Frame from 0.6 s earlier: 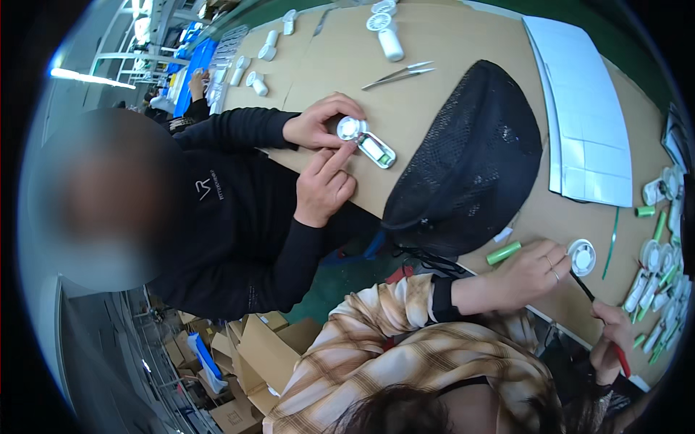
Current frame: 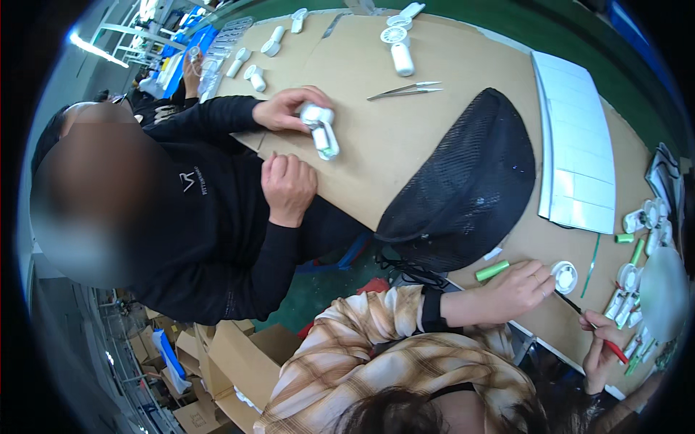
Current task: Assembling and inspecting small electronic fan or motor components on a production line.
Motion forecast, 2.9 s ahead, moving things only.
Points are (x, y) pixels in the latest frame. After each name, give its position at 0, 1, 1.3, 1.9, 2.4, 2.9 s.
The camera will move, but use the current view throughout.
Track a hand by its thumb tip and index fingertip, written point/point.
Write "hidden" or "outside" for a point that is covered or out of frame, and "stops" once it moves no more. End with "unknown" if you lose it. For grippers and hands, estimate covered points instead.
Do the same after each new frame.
white handheld fan housing: (558, 279) (543, 271) (537, 261) (541, 261) (558, 264) (562, 232)
red-handled flat tool: (592, 324) (596, 346) (588, 306) (606, 277) stops
green cylindrical battery: (492, 270) (492, 270) hidden hidden hidden (525, 295)
left hand: (533, 296)/(547, 279) (531, 283)/(544, 257) (528, 276)/(532, 246) (540, 284)/(533, 255) (564, 276)/(568, 257) (558, 224)/(573, 214)
right hand: (596, 333)/(599, 331) (585, 349)/(586, 353) (574, 325)/(575, 314) (580, 300)/(595, 268) (571, 271)/(578, 212) (545, 302)/(536, 261)

